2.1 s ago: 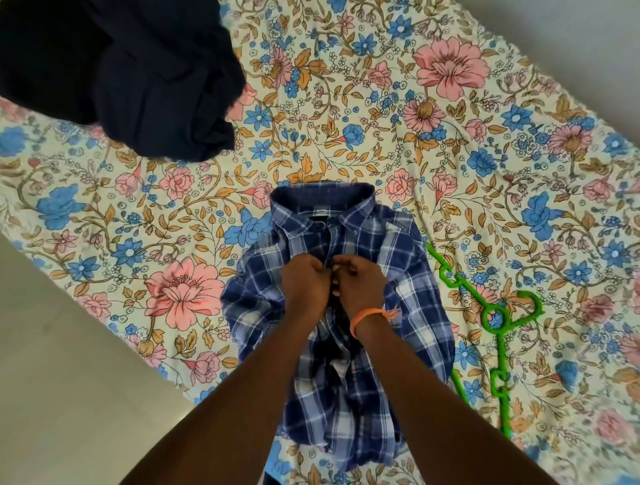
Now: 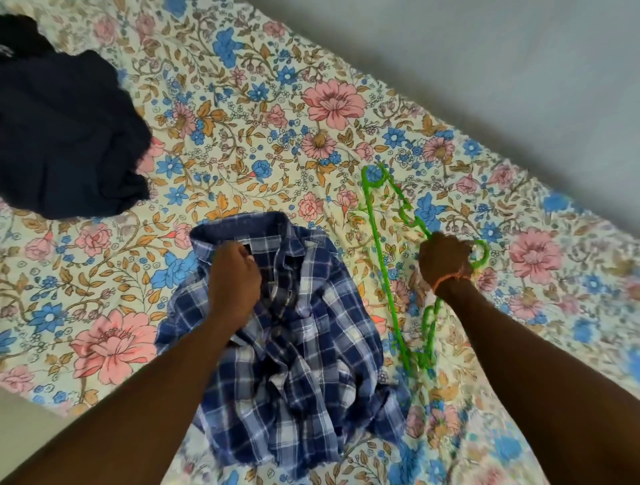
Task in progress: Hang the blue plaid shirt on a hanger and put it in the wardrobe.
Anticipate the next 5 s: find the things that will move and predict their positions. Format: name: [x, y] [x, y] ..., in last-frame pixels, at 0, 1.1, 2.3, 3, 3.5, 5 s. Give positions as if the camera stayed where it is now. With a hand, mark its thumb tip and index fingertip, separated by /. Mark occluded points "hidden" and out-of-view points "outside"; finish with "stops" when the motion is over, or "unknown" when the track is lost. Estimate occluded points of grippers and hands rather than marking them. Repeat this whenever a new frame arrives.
blue plaid shirt: [288, 340] [263, 330] [246, 336] [270, 328] [267, 320] [273, 322]
green plastic hanger: [412, 262] [295, 135] [249, 228] [233, 236] [231, 256] [248, 236]
left hand: [244, 256]/[248, 266] [192, 253]/[197, 251] [109, 142]/[133, 150] [231, 304]/[212, 288] [212, 269]/[215, 266] [185, 309]/[194, 306]
right hand: [424, 246]/[432, 250] [321, 141]/[308, 155] [267, 241]/[271, 232] [242, 245]/[244, 243] [224, 251]/[220, 246] [199, 303]/[219, 313]

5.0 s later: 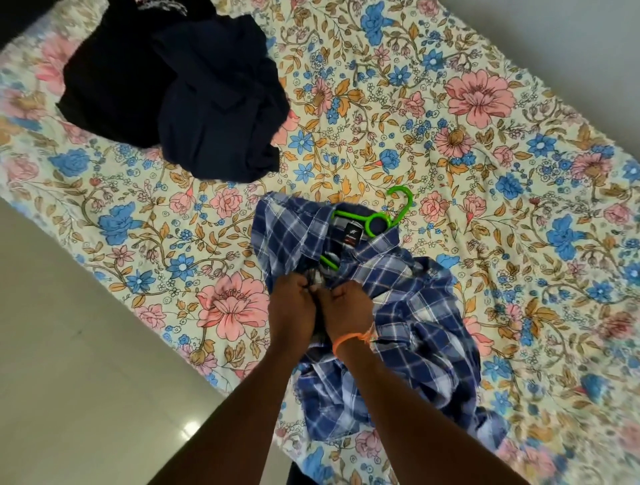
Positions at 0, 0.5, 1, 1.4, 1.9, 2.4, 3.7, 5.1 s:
blue plaid shirt: [385, 320] [379, 320] [379, 324] [381, 323] [382, 324] [382, 324] [352, 317] [364, 312]
left hand: [301, 287]/[308, 286] [289, 298]/[291, 290] [317, 291]/[323, 295] [320, 292]/[328, 296] [321, 290]/[329, 295] [319, 286]/[324, 293] [301, 267]/[312, 262] [336, 245]/[334, 252]
right hand: [315, 285]/[332, 299] [336, 299]/[342, 308] [333, 300]/[328, 303] [335, 299]/[330, 304] [328, 297]/[328, 301] [325, 298]/[327, 299] [347, 249]/[354, 263] [355, 257]/[349, 259]

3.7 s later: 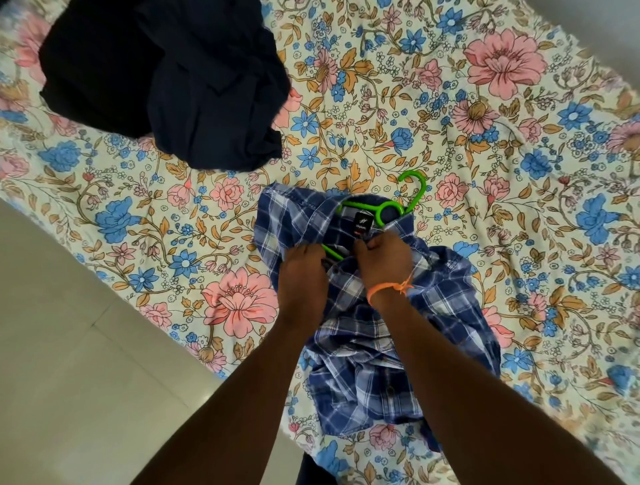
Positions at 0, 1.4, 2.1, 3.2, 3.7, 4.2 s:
blue plaid shirt: [365, 312] [378, 306] [378, 307] [374, 308] [375, 308] [375, 315]
left hand: [310, 261]/[320, 255] [346, 236]/[344, 243] [347, 242]/[350, 246] [358, 238]/[353, 252] [346, 238]/[350, 249] [350, 239]/[351, 256]
right hand: [358, 239]/[365, 255] [367, 248]/[360, 250] [367, 245]/[364, 246] [354, 253]/[357, 248] [350, 258]/[358, 252] [374, 251]/[376, 257]

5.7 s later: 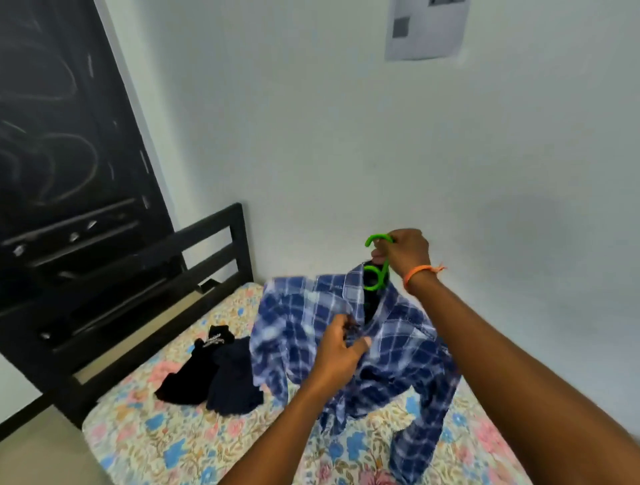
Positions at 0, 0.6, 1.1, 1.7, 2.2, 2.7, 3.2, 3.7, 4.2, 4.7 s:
blue plaid shirt: [360, 355] [351, 399] outside hidden hidden hidden hidden hidden hidden hidden
green plastic hanger: [372, 280] [407, 301] outside hidden hidden hidden hidden hidden hidden hidden
left hand: [369, 333]/[361, 327] [338, 308]/[334, 272] outside unknown
right hand: [377, 249]/[378, 254] [419, 237]/[420, 243] outside unknown

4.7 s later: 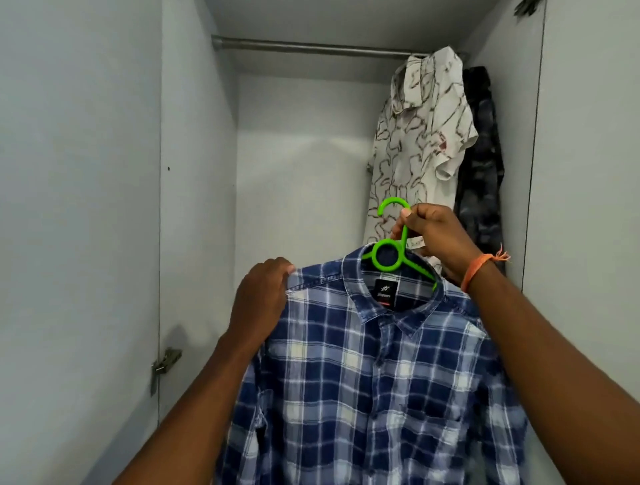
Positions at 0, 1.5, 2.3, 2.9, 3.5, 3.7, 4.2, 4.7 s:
blue plaid shirt: [370, 380] [366, 302] [376, 197] [401, 179] [405, 185] [403, 187] [398, 205] [398, 205]
green plastic hanger: [388, 258] [359, 189] [363, 104] [381, 89] [389, 96] [387, 100] [378, 115] hidden
left hand: [282, 272]/[287, 278] [330, 192]/[320, 198] [368, 128]/[362, 139] [401, 114]/[395, 117] [406, 119]/[400, 124] [407, 128]/[402, 132] [364, 197]/[366, 197] [313, 326]/[311, 323]
right hand: [404, 211]/[399, 229] [433, 211]/[450, 228] [404, 104]/[423, 110] [415, 84]/[432, 79] [421, 90]/[435, 86] [426, 105]/[442, 89] [381, 202]/[385, 185] [323, 316]/[327, 310]

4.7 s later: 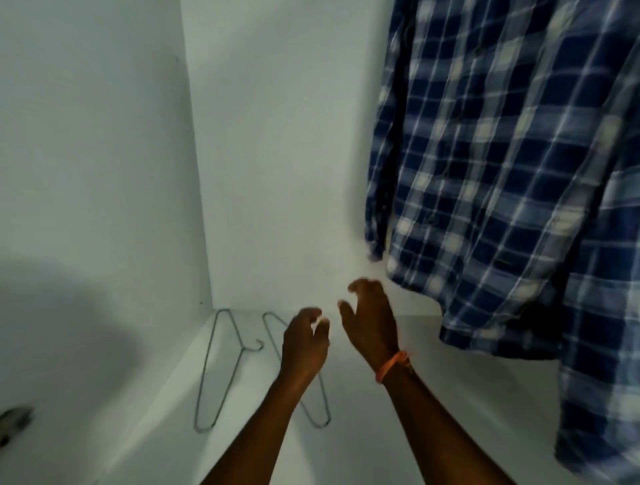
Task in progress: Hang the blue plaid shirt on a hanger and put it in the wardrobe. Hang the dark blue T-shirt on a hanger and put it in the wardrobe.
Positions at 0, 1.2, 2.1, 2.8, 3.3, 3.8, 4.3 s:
metal wire hanger: [305, 372] [324, 470] hidden hidden hidden hidden hidden
left hand: [323, 318]/[321, 309] [304, 475]/[289, 474] unknown
right hand: [342, 301]/[349, 290] [337, 447]/[330, 436] unknown

